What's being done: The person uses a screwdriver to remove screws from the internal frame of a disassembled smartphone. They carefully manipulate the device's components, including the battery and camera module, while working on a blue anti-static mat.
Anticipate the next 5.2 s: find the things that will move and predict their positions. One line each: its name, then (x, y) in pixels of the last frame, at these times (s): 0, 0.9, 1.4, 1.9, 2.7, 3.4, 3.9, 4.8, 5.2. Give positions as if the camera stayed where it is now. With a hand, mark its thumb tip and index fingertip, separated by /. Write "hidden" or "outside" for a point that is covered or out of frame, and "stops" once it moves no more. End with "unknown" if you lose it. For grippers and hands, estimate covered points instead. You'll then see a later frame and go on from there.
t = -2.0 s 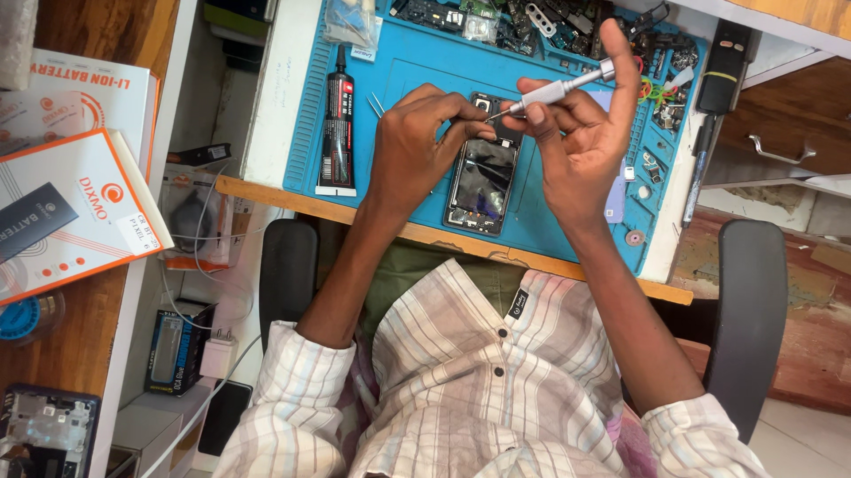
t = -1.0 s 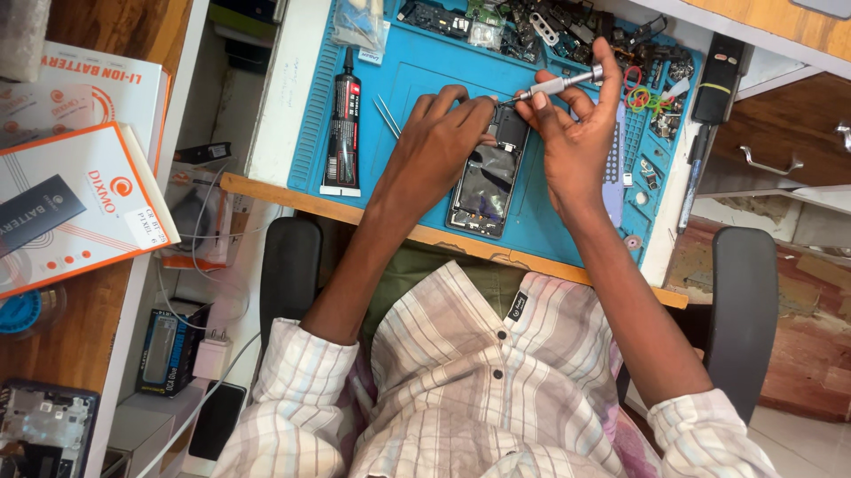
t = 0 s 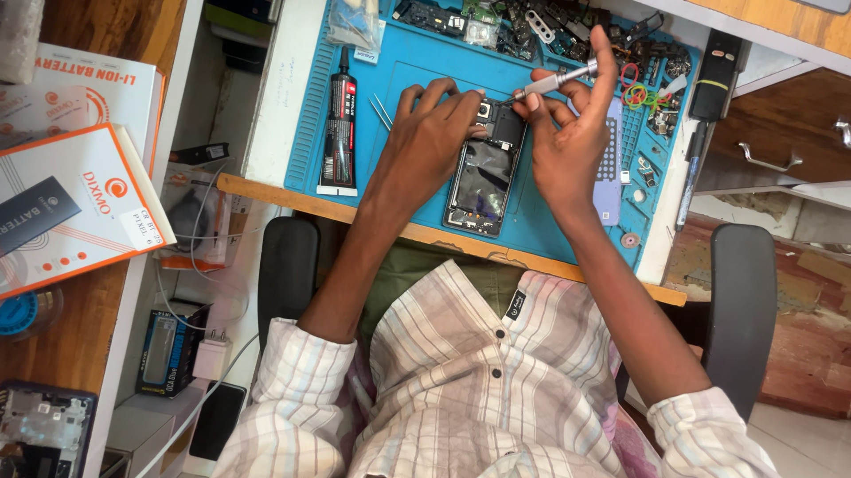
silver precision screwdriver: (549, 82) (511, 78) (513, 79) (518, 79) (513, 77) (529, 84) (517, 88) (517, 88) (519, 73)
left hand: (483, 128)/(478, 95) (474, 129)/(474, 89) (468, 127)/(471, 93) (469, 120)/(444, 116) (472, 123)/(447, 117) (473, 127)/(452, 122) (476, 126)/(452, 119) (468, 121)/(447, 116) (462, 118)/(451, 103)
right hand: (531, 94)/(598, 44) (517, 92)/(503, 42) (526, 86)/(511, 34) (513, 94)/(515, 38) (515, 89)/(516, 34) (511, 98)/(580, 34) (500, 106)/(554, 40) (503, 103)/(562, 39) (515, 80)/(558, 25)

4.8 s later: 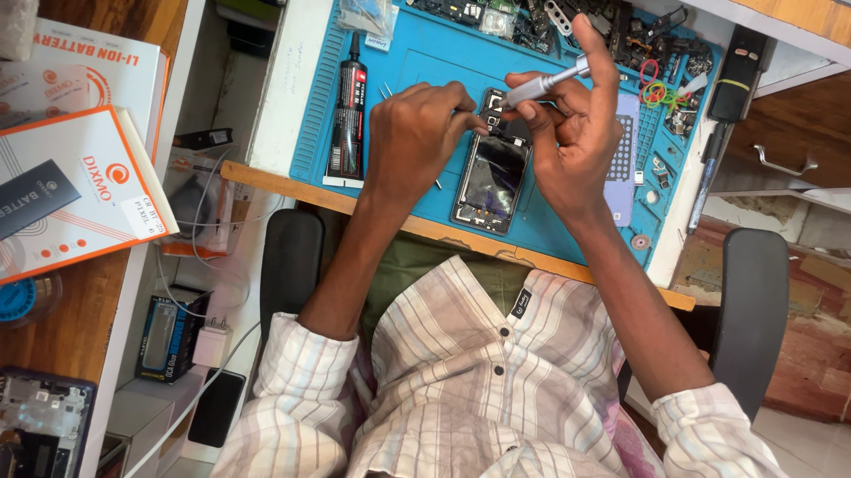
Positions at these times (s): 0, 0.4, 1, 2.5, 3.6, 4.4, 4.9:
silver precision screwdriver: (537, 86) (540, 71) (513, 68) (505, 64) (520, 69) (516, 74) (506, 72)
left hand: (483, 119)/(463, 113) (477, 115)/(467, 100) (475, 127)/(470, 112) (486, 136)/(464, 129) (488, 120)/(462, 108) (486, 151)/(473, 87) (487, 153)/(472, 91)
right hand: (522, 101)/(587, 37) (535, 78)/(585, 23) (522, 80)/(519, 25) (512, 66)/(500, 13) (500, 85)/(563, 13) (511, 82)/(532, 18) (523, 86)/(496, 31)

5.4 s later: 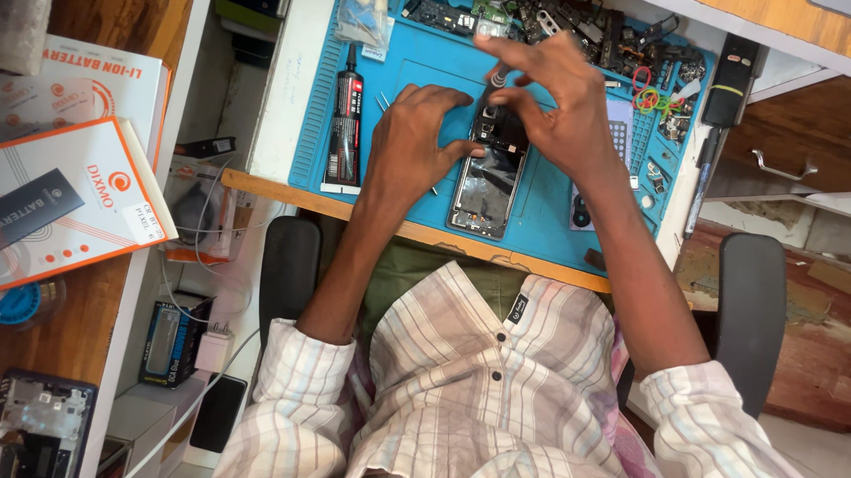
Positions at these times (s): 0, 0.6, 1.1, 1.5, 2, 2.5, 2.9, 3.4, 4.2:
silver precision screwdriver: (496, 80) (490, 96) (498, 90) (500, 91) (492, 101) (487, 95) (460, 105) (455, 121) (462, 124)
left hand: (481, 155)/(466, 100) (481, 153)/(469, 106) (482, 155)/(467, 109) (482, 154)/(470, 111) (478, 151)/(473, 107) (480, 126)/(479, 95) (481, 110)/(475, 93) (481, 112)/(481, 92) (485, 113)/(485, 96)
right hand: (509, 89)/(482, 45) (499, 101)/(476, 55) (498, 104)/(481, 57) (523, 99)/(480, 60) (522, 113)/(482, 57) (491, 115)/(505, 43) (681, 71)/(682, 63) (700, 97)/(700, 90) (697, 89)/(697, 82)

